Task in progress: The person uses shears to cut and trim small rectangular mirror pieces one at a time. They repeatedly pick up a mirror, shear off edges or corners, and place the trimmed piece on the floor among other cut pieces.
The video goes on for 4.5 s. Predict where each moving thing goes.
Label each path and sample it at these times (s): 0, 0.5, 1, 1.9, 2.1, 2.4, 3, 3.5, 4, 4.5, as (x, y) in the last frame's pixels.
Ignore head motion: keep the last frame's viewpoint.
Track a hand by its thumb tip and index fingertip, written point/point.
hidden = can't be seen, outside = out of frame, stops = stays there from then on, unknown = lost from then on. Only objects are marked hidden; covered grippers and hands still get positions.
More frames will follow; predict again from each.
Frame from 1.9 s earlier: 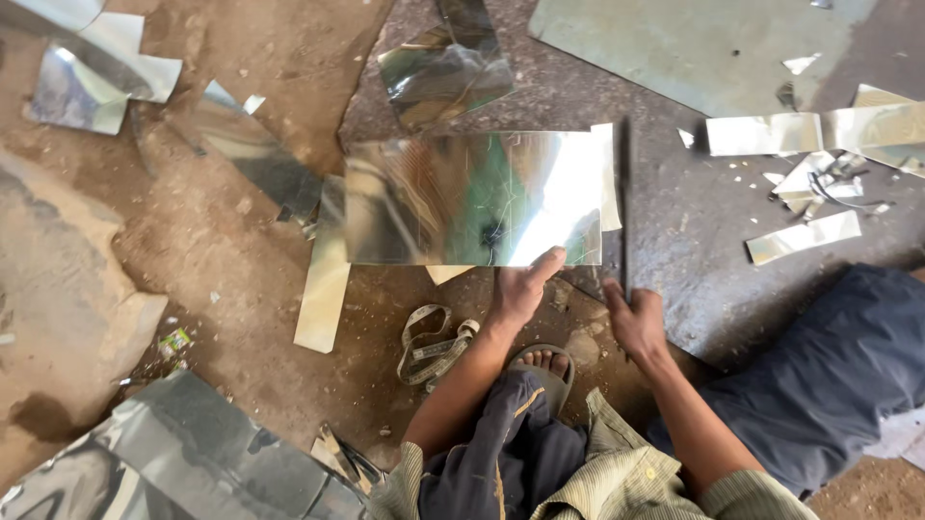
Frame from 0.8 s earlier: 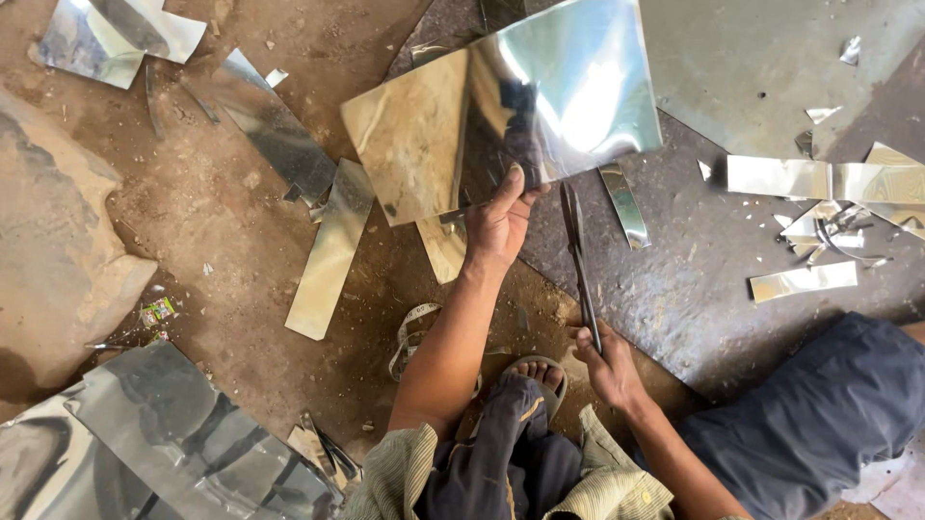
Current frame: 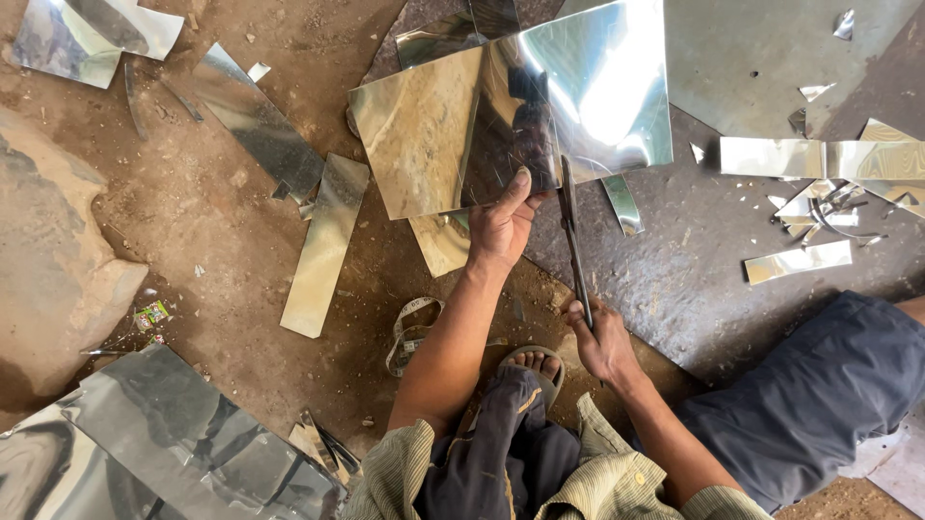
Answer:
long metal shears: (572, 243) (575, 243) (579, 251) (574, 244) (576, 243) (579, 242) (591, 242) (581, 229) (630, 239) (576, 278)
large mirror sheet: (509, 110) (514, 109) (516, 118) (523, 150) (522, 148) (523, 163) (531, 188) (485, 191) (479, 167) (536, 126)
left hand: (522, 178)/(527, 174) (526, 177)/(530, 165) (528, 182)/(534, 162) (536, 212)/(538, 193) (537, 210)/(542, 197) (543, 221)/(545, 206) (556, 244)/(564, 238) (544, 238)/(546, 222) (448, 212)/(453, 187) (510, 191)/(515, 166)
right hand: (573, 301)/(571, 314) (572, 302)/(579, 333) (581, 322)/(574, 327) (574, 318)/(574, 316) (573, 315)/(573, 340) (574, 308)/(569, 320) (582, 300)/(574, 314) (572, 295)/(583, 330) (604, 315)/(611, 343) (583, 355)/(571, 340)

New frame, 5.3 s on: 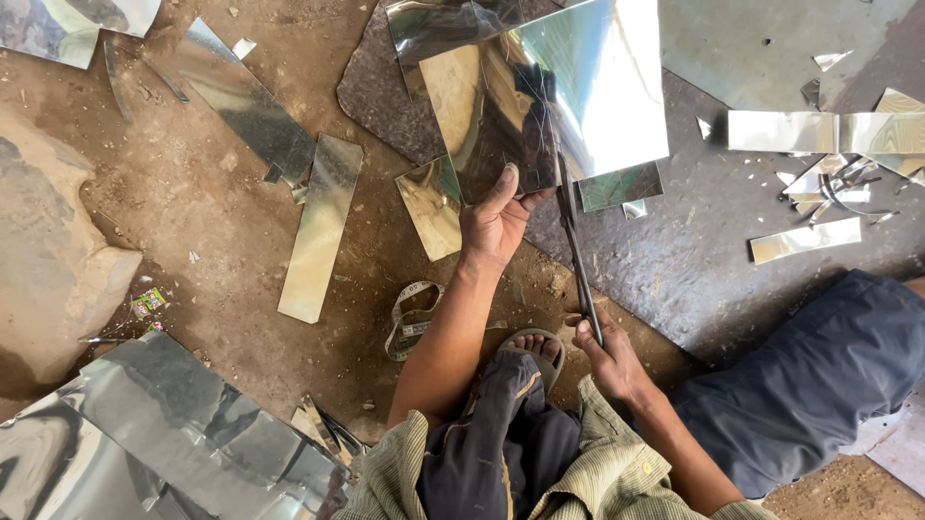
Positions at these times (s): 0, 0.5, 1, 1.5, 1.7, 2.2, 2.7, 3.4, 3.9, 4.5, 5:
long metal shears: (574, 246) (576, 244) (582, 242) (573, 234) (576, 230) (573, 223) (557, 182) (556, 154) (604, 221) (613, 221) (572, 195)
large mirror sheet: (543, 101) (544, 96) (558, 112) (549, 113) (560, 132) (554, 131) (532, 113) (499, 125) (414, 201) (438, 149) (467, 77)
left hand: (511, 174)/(519, 153) (512, 172)/(519, 153) (530, 187)/(543, 171) (523, 188)/(529, 175) (524, 203)/(525, 172) (528, 204)/(539, 201) (518, 187)/(517, 171) (516, 175)/(509, 153) (420, 220)/(415, 210) (448, 178)/(449, 170) (489, 112)/(497, 98)
right hand: (579, 323)/(570, 309) (582, 314)/(584, 345) (586, 307)/(575, 311) (574, 298)/(583, 334) (578, 300)/(571, 301) (574, 288)/(580, 321) (562, 242)/(565, 271) (552, 199)/(562, 223) (593, 282)/(611, 309) (582, 280)/(594, 307) (564, 261)/(554, 255)

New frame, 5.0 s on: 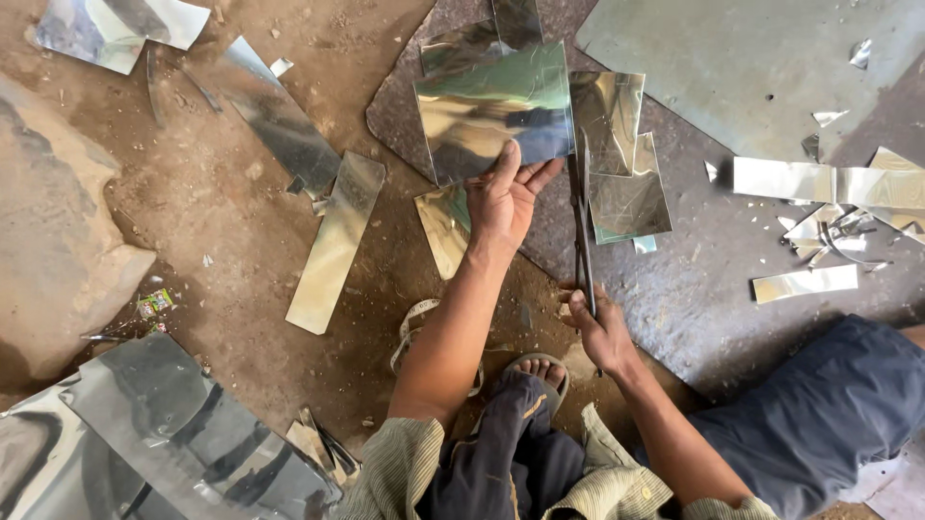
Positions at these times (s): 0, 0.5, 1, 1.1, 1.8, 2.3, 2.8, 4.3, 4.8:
long metal shears: (584, 231) (582, 222) (582, 216) (584, 215) (585, 200) (592, 199) (628, 204) (636, 272) (580, 278)
large mirror sheet: (494, 116) (493, 114) (492, 111) (494, 112) (499, 122) (513, 143) (559, 159) (451, 221) (451, 214)
left hand: (513, 149)/(521, 137) (512, 150)/(521, 141) (512, 146)/(520, 132) (513, 150)/(518, 131) (520, 160)/(529, 157) (532, 176)/(539, 167) (573, 189)/(575, 180) (585, 160)/(566, 133) (469, 231)/(420, 205)
right hand: (573, 293)/(563, 287) (574, 286)/(563, 281) (576, 279)/(577, 311) (575, 279)/(578, 312) (576, 267)/(577, 300) (579, 258)/(577, 285) (601, 257)/(585, 268) (622, 328)/(635, 357) (612, 324)/(636, 336)

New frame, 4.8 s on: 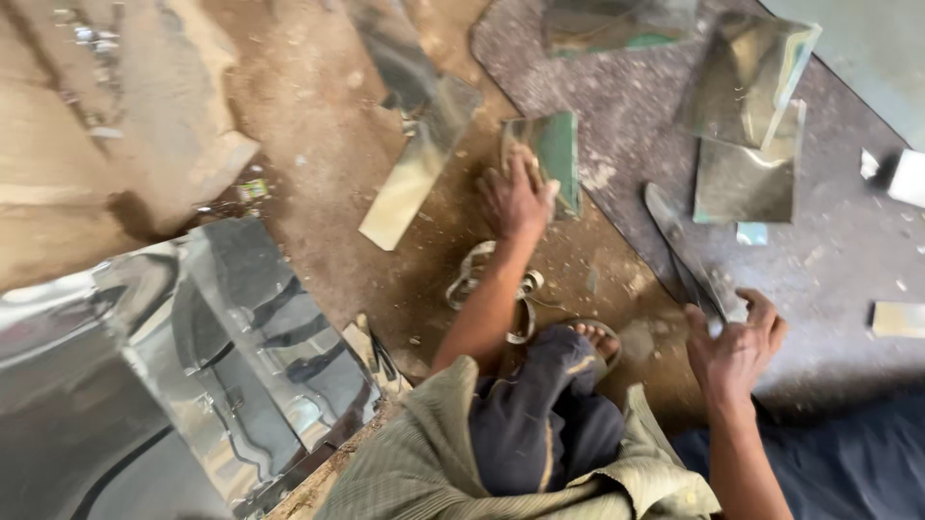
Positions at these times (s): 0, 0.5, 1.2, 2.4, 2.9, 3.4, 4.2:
large mirror sheet: (541, 159) (546, 172) (704, 151) (679, 151) (546, 178) stops
small rectangular mirror piece: (749, 81) (749, 81) (749, 81) (749, 81) (749, 81) (749, 81) (707, 117)
small rectangular mirror piece: hidden hidden (517, 163) (569, 163) hidden hidden hidden
left hand: (555, 182)/(510, 144) (545, 157)/(512, 150) (520, 160)/(522, 171) (554, 177)/(546, 186) (535, 167)/(514, 156) (571, 212)/(566, 191) (602, 204)/(593, 174)
right hand: (690, 316)/(716, 334) (589, 228)/(611, 217) (709, 221)/(704, 227) (686, 220)/(684, 217) (719, 193)/(725, 184) (725, 163)/(765, 165) (736, 154)/(750, 145)

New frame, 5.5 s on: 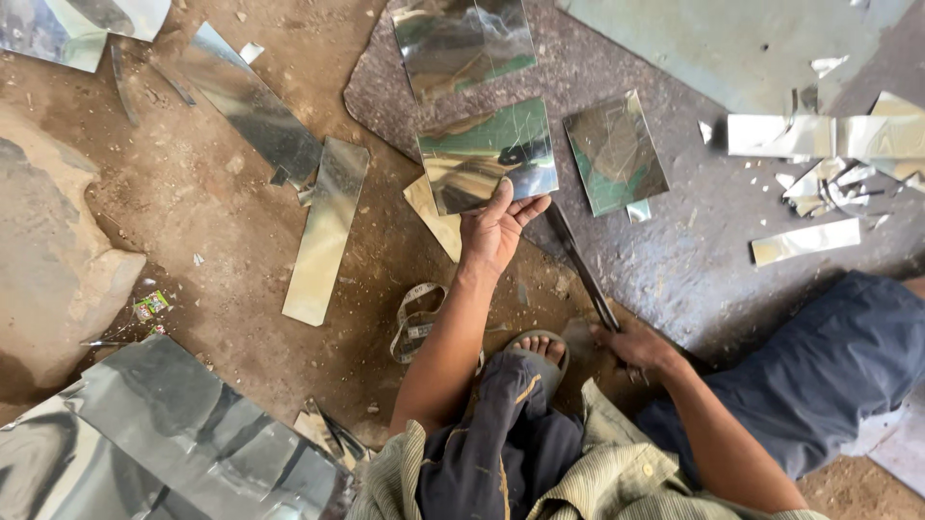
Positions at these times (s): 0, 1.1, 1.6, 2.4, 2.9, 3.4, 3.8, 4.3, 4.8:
long metal shears: (584, 272) (576, 245) (575, 235) (581, 225) (595, 210) (650, 254) (597, 249) (597, 249) (602, 269)
small rectangular mirror piece: (616, 153) (616, 153) (616, 153) (616, 153) (616, 153) (616, 153) (616, 153) (602, 143) (488, 185)
small rectangular mirror piece: (488, 156) (484, 143) (482, 144) (500, 160) (526, 163) (605, 174) (441, 206) stops
left hand: (505, 182)/(518, 174) (509, 175)/(521, 161) (515, 177)/(524, 173) (526, 196)/(528, 182) (545, 203)/(553, 196) (597, 209)/(590, 189) (426, 205)/(378, 185) (539, 219)/(530, 193) (498, 210)/(501, 192)
right hand: (591, 327)/(595, 323) (581, 297)/(576, 322) (579, 292)/(585, 323) (580, 282)/(570, 296) (586, 271)/(592, 308) (632, 288)/(644, 317) (615, 235)/(635, 227) (650, 177)/(646, 182) (613, 302)/(628, 289)

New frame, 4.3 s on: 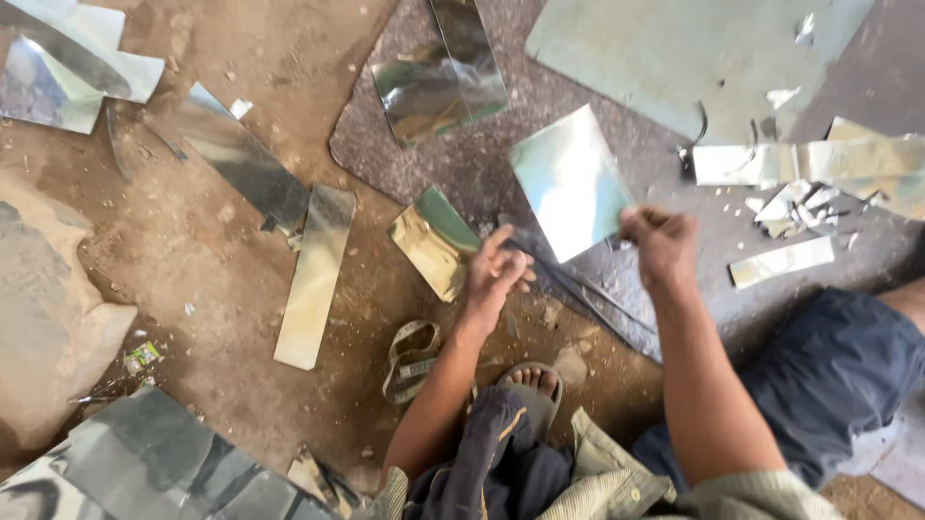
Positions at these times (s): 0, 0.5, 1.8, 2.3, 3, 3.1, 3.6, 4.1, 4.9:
long metal shears: (578, 289) (584, 298) (557, 277) (561, 276) (550, 237) (548, 229) (543, 214) (589, 186) (586, 294)
small rectangular mirror piece: (572, 182) (474, 232) (454, 195) (460, 195) (452, 176) (446, 175) (449, 172) (514, 161) (466, 258)
left hand: (521, 253)/(511, 228) (481, 247)/(483, 230) (490, 210)/(504, 199) (495, 211)/(509, 202) (493, 197)/(500, 193) (492, 191)/(499, 188) (494, 184)/(502, 183) (557, 170)/(568, 165) (419, 228)/(416, 222)
right hand: (623, 209)/(620, 213) (601, 328)/(614, 315) (568, 344)/(563, 337) (575, 338)/(574, 340) (558, 300)/(567, 317) (561, 294)/(565, 321) (555, 263)/(556, 283) (580, 244)/(577, 267) (579, 347)/(598, 364)

